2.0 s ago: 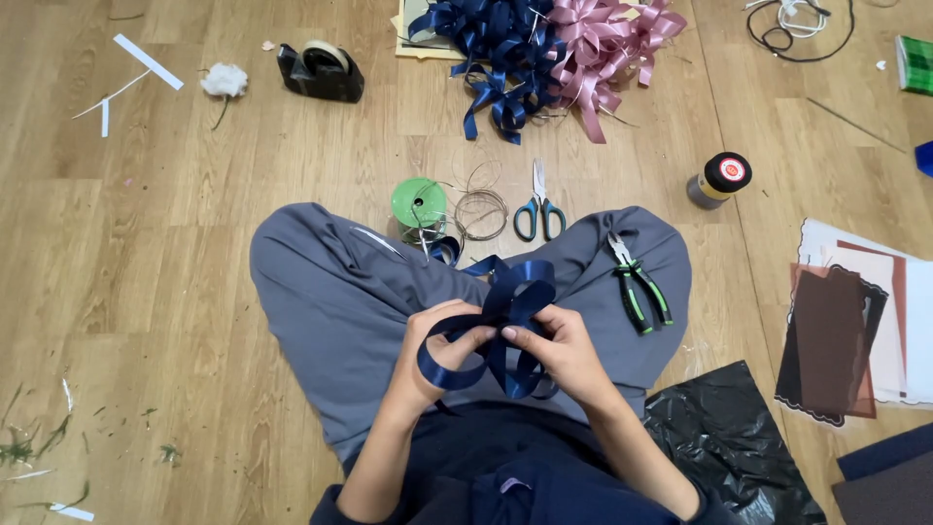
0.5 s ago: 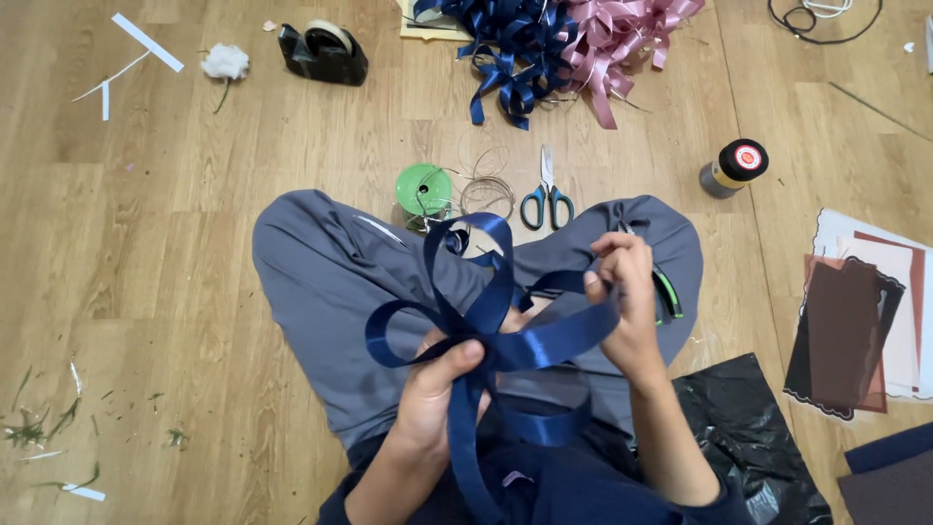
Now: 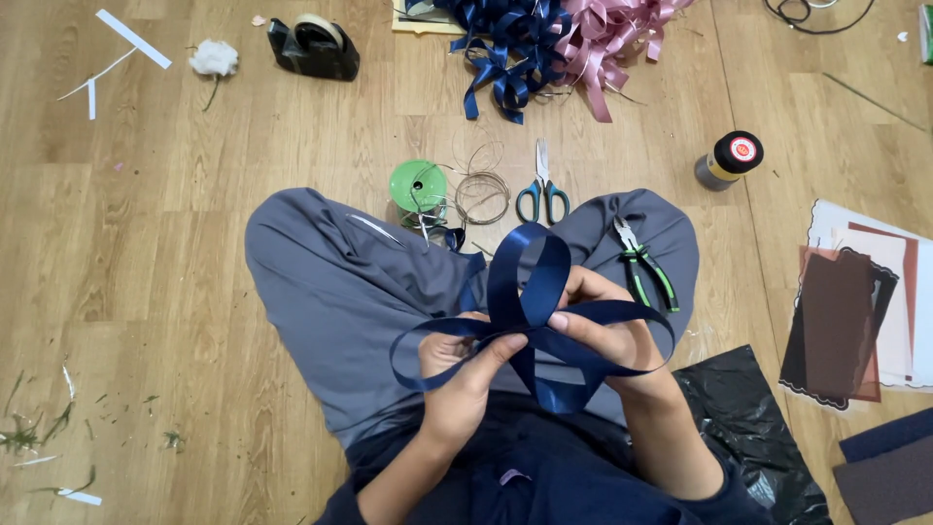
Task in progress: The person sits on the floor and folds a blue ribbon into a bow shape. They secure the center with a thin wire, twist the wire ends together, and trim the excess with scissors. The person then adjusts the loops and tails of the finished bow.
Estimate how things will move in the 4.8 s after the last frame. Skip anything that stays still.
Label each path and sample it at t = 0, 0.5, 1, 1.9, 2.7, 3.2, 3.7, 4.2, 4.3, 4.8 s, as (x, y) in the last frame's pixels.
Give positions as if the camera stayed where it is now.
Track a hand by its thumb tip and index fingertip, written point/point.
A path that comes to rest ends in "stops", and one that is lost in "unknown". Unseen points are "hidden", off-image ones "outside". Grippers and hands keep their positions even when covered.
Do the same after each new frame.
navy blue satin ribbon bow: (528, 330) (521, 333) (521, 311) (488, 296) (498, 296) (484, 302) (523, 320) stops
left hand: (523, 336)/(502, 351) (505, 326)/(509, 323) (514, 318)/(502, 314) (494, 301)/(481, 284) (502, 302)/(491, 287) (492, 306)/(481, 296) (524, 329)/(516, 324) (519, 328)/(513, 322) stops
right hand: (551, 317)/(559, 312) (541, 312)/(533, 313) (541, 305)/(548, 307) (536, 312)/(522, 334) (520, 311)/(510, 328) (608, 277)/(602, 261) (575, 263)/(567, 269) (554, 300)/(550, 301) (561, 286)/(553, 292) (549, 289)/(539, 287)

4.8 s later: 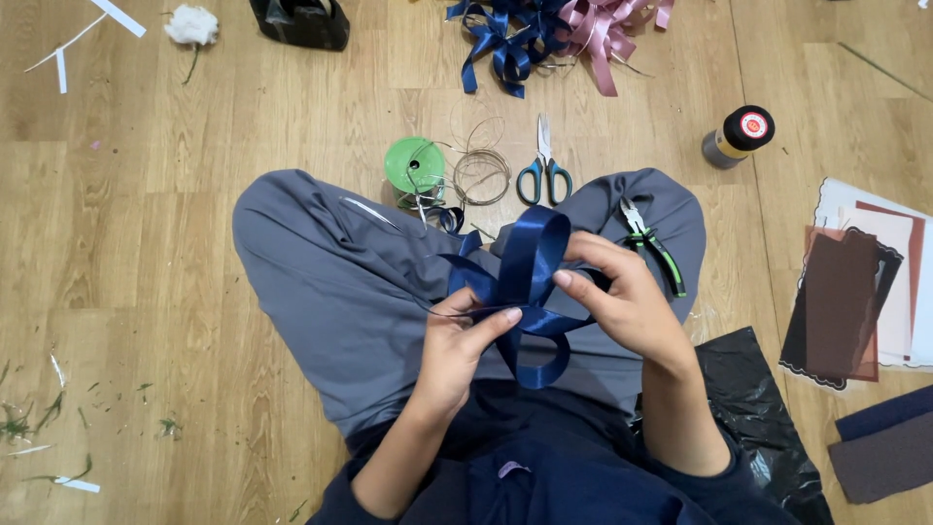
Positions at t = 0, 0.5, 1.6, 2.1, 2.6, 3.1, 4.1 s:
navy blue satin ribbon bow: (522, 299) (523, 291) (503, 285) (519, 274) (521, 280) (522, 278) (498, 273)
left hand: (525, 310)/(515, 299) (523, 301)/(516, 289) (504, 301)/(477, 271) (465, 285)/(470, 293) (505, 303)/(509, 311) (507, 313)/(510, 323) (495, 297)/(499, 280)
right hand: (553, 272)/(543, 269) (537, 281)/(533, 293) (512, 295)/(510, 291) (534, 273)/(540, 273) (533, 278)/(539, 276) (539, 279)/(544, 276) (532, 283)/(527, 266)

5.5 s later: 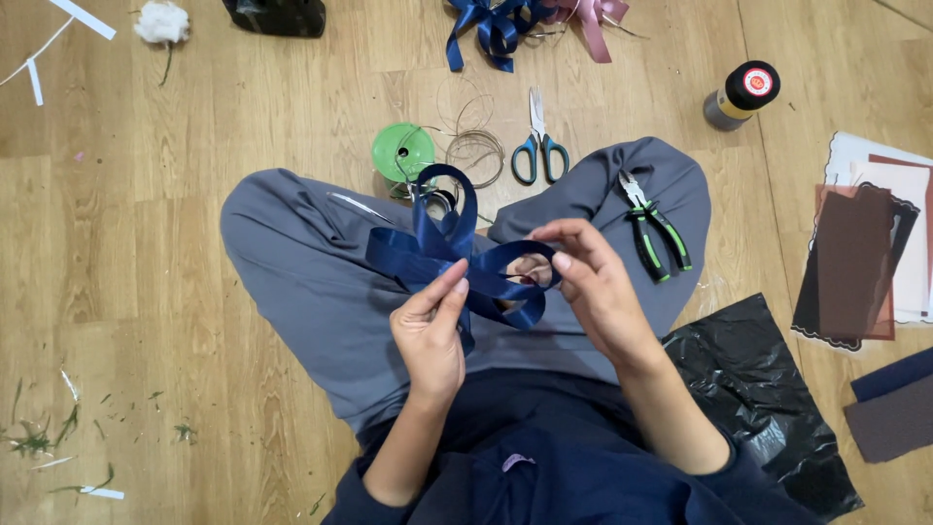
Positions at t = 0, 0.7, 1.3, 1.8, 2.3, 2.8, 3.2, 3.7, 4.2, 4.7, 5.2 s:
navy blue satin ribbon bow: (459, 265) (492, 287) (457, 269) (403, 268) (328, 262) (320, 265) (283, 264) (193, 265) (234, 231) (276, 224) (344, 233)
thin silver tie strip: hidden hidden hidden hidden hidden hidden hidden hidden hidden (378, 162) (435, 145)
left hand: (465, 281)/(455, 261) (511, 322)/(524, 319) (446, 278)/(437, 262) (409, 280)/(406, 272) (314, 280)/(303, 269) (316, 282)/(301, 273) (275, 279)/(255, 272) (188, 277)/(167, 266) (252, 242)/(234, 231) (268, 234)/(248, 221) (336, 242)/(319, 226)
right hand: (557, 252)/(544, 231) (508, 289)/(551, 295) (536, 296)/(525, 305) (522, 306)/(492, 288) (496, 170)/(492, 167) (452, 139)/(449, 144) (497, 143)/(490, 136) (387, 224)/(389, 220) (376, 223)/(370, 208) (393, 191)/(392, 188) (481, 120)/(472, 121)

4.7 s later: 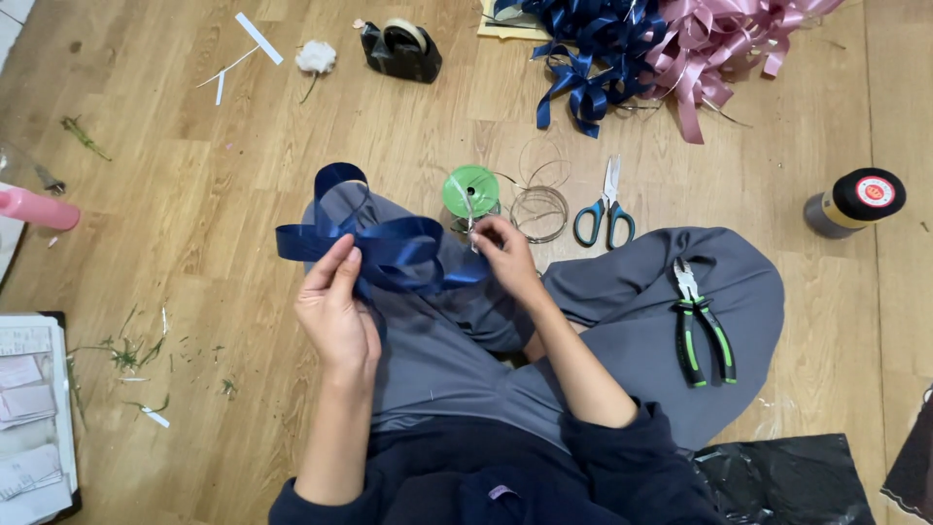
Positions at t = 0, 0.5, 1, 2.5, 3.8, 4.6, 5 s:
navy blue satin ribbon bow: (364, 245) (416, 266) (440, 285) (333, 233) (436, 240) (504, 269) (502, 271)
thin silver tie strip: (466, 209) (513, 209) (405, 224) (377, 180) hidden (431, 239) (422, 260)
tangle of thin silver ribbon: hidden (495, 244) hidden (539, 248) (534, 212) stops
left hand: (356, 252)/(344, 238) (407, 272)/(397, 255) (428, 304)/(411, 289) (341, 245)/(344, 242) (427, 256)/(425, 243) (499, 291)/(500, 274) (500, 287)/(504, 273)
right hand: (472, 236)/(473, 233) (561, 196)/(552, 195) (470, 275)/(476, 270) (535, 236)/(513, 219) (645, 197)/(635, 198) (513, 282)/(506, 260) (512, 282)/(507, 270)

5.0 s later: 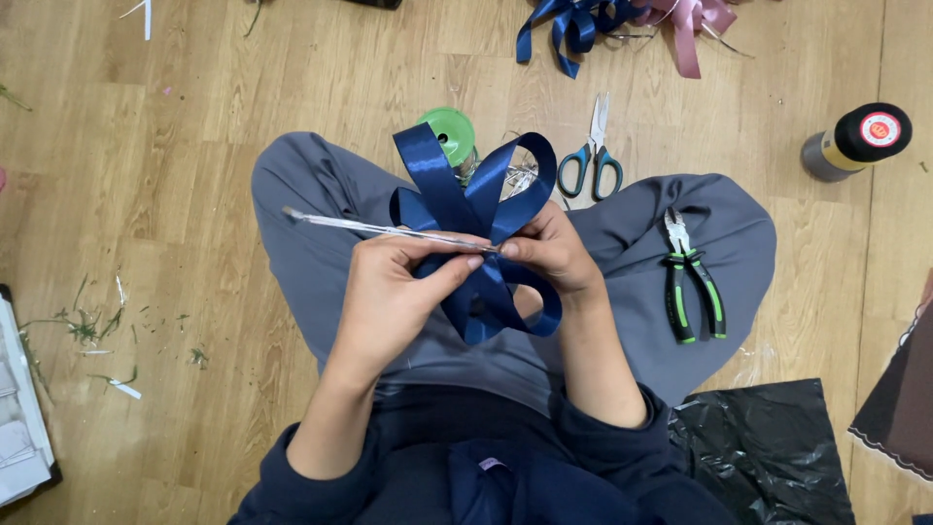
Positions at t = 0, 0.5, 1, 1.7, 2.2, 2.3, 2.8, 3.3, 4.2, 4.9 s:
navy blue satin ribbon bow: (485, 241) (485, 253) (485, 245) (499, 262) (492, 245) (487, 253) (481, 244) (453, 221) (457, 224) (483, 244)
thin silver tie strip: (394, 230) (383, 284) (382, 248) (378, 273) (373, 256) (372, 244) (361, 233) (348, 270) (347, 243) (387, 253)
left hand: (483, 262)/(487, 246) (472, 279)/(475, 237) (469, 268)/(467, 238) (480, 279)/(484, 254) (473, 247)/(471, 244) (466, 242)/(466, 243) (448, 231)/(455, 228) (436, 222)/(431, 216) (432, 224)/(433, 220) (467, 246)/(475, 243)
right hand: (497, 250)/(491, 236) (481, 266)/(496, 256) (482, 257)/(487, 246) (489, 248)/(501, 267) (479, 239)/(480, 244) (476, 223)/(475, 225) (493, 200)/(488, 185) (532, 200)/(492, 197) (522, 182)/(483, 177) (540, 215)/(530, 242)

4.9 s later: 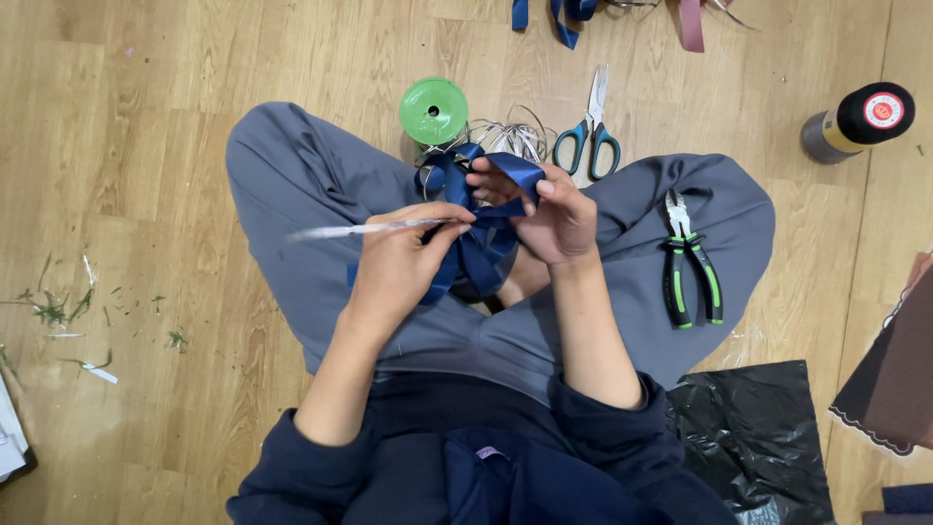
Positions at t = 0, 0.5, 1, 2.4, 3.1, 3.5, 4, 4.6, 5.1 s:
navy blue satin ribbon bow: (481, 219) (475, 210) (446, 186) (496, 255) (535, 369) (529, 324) (512, 298) (478, 246) (444, 216)
thin silver tie strip: (379, 227) (381, 238) (350, 225) (379, 219) (471, 281) (488, 244) (486, 229) (400, 163) (333, 151)
left hand: (464, 221)/(474, 218) (461, 212)/(469, 201) (428, 192)/(434, 178) (482, 250)/(481, 238) (529, 358)/(532, 356) (520, 312)/(530, 308) (502, 286)/(509, 261) (464, 233)/(467, 225) (416, 209)/(417, 198)
right hand: (542, 189)/(530, 218) (539, 176)/(526, 197) (544, 150)/(541, 145) (471, 201)/(464, 210) (476, 245)/(453, 200) (493, 197)/(487, 173) (512, 179)/(511, 163) (488, 177)/(476, 171) (481, 196)/(470, 186)

